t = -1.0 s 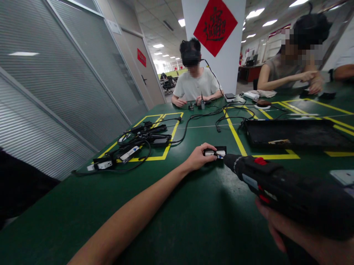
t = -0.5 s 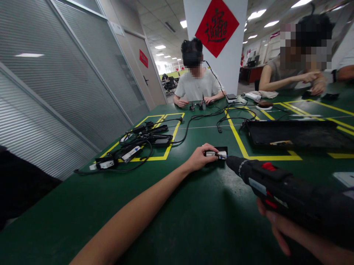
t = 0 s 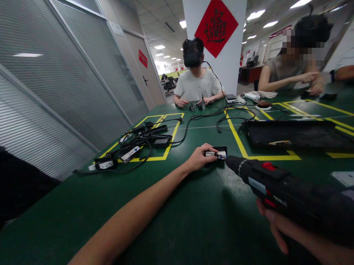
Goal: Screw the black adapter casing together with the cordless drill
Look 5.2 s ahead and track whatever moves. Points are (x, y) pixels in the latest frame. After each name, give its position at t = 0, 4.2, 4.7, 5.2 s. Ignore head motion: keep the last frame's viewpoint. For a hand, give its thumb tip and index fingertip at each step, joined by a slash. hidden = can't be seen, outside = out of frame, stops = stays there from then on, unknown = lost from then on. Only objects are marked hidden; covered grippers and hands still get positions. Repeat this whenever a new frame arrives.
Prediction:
black and red cordless drill: (290, 195) hidden hidden (295, 202)

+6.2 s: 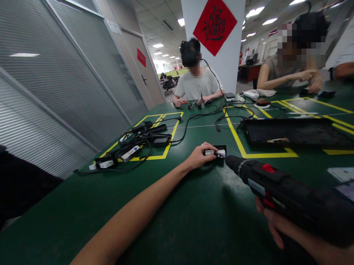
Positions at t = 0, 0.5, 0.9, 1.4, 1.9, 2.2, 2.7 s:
right hand: (256, 204)/(254, 213) (259, 205)/(255, 214) (261, 210)/(256, 204) (251, 211)/(255, 220) (254, 211)/(258, 212) (252, 210)/(257, 212) (254, 208)/(255, 214)

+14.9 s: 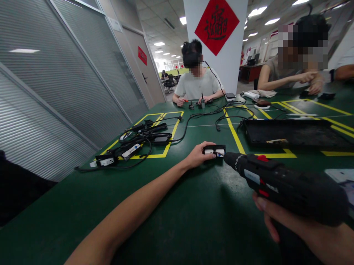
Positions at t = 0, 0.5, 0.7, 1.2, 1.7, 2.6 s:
black and red cordless drill: hidden (283, 188) (279, 192) (280, 193) (279, 196) (278, 196)

